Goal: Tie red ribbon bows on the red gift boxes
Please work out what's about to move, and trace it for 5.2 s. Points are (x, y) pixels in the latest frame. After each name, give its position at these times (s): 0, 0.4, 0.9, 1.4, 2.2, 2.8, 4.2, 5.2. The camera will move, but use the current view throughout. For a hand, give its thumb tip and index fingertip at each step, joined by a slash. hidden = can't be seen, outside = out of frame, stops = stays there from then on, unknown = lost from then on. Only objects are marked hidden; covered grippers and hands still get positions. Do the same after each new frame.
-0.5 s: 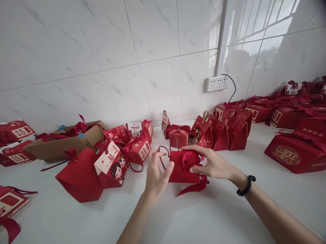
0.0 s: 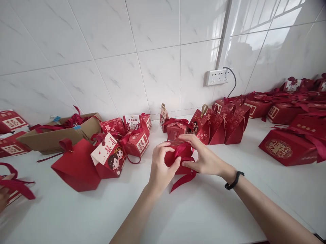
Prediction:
red square gift box with ribbon and cord handles: (180, 159) (174, 155) (171, 155) (169, 157) (173, 164) (175, 164) (176, 154) (172, 175)
left hand: (178, 156)/(175, 153) (166, 151)/(167, 152) (158, 149)/(158, 152) (157, 153)/(158, 152) (136, 143)/(149, 147) (144, 140)/(137, 155) (143, 143)/(136, 154) (165, 154)/(167, 145)
right hand: (184, 160)/(177, 139) (181, 155)/(183, 155) (180, 154)/(182, 156) (179, 155)/(182, 157) (183, 149)/(187, 152) (191, 147)/(197, 155) (204, 134)/(220, 139) (187, 158)/(181, 148)

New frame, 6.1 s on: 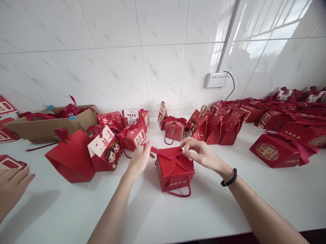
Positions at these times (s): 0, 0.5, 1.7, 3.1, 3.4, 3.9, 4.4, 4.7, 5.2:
red square gift box with ribbon and cord handles: (175, 169) (177, 170) (173, 180) (180, 171) (182, 172) (184, 173) (185, 173) (185, 173) (183, 171)
left hand: (151, 140)/(156, 153) (170, 156)/(171, 156) (165, 162)/(151, 177) (172, 161)/(163, 170) (168, 165)/(168, 162) (165, 160)/(164, 166) (173, 146)/(176, 155) (180, 141)/(179, 146) (174, 145)/(173, 146)
right hand: (182, 151)/(188, 157) (183, 150)/(189, 155) (188, 162)/(193, 166) (177, 152)/(179, 161) (179, 152)/(177, 157) (180, 151)/(176, 156) (179, 152)/(178, 145) (181, 151)/(180, 158) (181, 149)/(178, 155)

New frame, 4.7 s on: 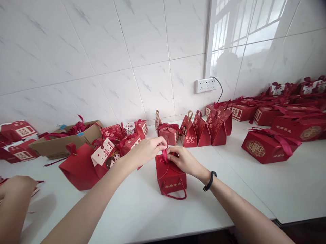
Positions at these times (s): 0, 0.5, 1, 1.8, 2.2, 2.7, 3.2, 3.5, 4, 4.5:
left hand: (165, 146)/(165, 150) (163, 150)/(163, 151) (166, 161)/(167, 160) (165, 153)/(164, 154) (167, 154)/(164, 155) (165, 153)/(163, 155) (164, 155)/(163, 156) (164, 157)/(163, 158) (162, 157)/(161, 158) (155, 163)/(156, 167)
right hand: (169, 155)/(167, 161) (168, 154)/(166, 158) (167, 153)/(166, 157) (168, 151)/(167, 154) (168, 150)/(168, 154) (174, 159)/(171, 161) (169, 159)/(167, 161) (170, 159)/(171, 163) (172, 159)/(174, 162) (180, 155)/(180, 161)

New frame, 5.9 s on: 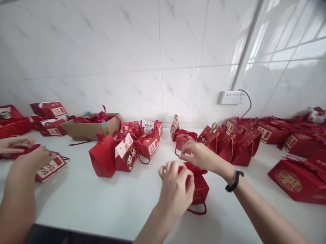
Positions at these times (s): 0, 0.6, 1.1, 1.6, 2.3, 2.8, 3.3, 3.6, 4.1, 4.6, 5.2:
red square gift box with ribbon and cord handles: (194, 184) (186, 194) (191, 210) (195, 213) (194, 209) (190, 213) (190, 212) (190, 212) (190, 212) (194, 212) (193, 212)
left hand: (188, 178)/(192, 178) (200, 205)/(198, 194) (201, 226)/(204, 218) (198, 220)/(195, 194) (198, 218)/(197, 197) (175, 193)/(171, 187) (172, 194)/(173, 197) (173, 196)/(175, 196) (172, 192)/(174, 186) (192, 204)/(197, 198) (187, 208)/(200, 202)

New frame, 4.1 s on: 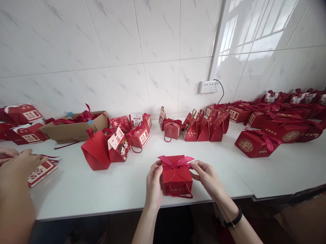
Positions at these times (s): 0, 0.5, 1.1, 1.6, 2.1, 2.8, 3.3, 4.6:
red square gift box with ribbon and cord handles: (176, 176) (179, 175) (178, 176) (176, 179) (179, 180) (181, 180) (181, 180) (189, 175)
left hand: (162, 165)/(163, 163) (177, 170)/(180, 165) (173, 173)/(183, 168) (152, 178)/(149, 164) (167, 163)/(167, 155) (179, 168)/(177, 164) (179, 169)/(178, 164) (164, 189)/(163, 192)
right hand: (191, 161)/(190, 171) (186, 150)/(186, 156) (180, 151)/(182, 157) (194, 163)/(196, 174) (208, 193)/(207, 212) (193, 183)/(199, 206) (190, 189)/(192, 211) (195, 190)/(204, 162)

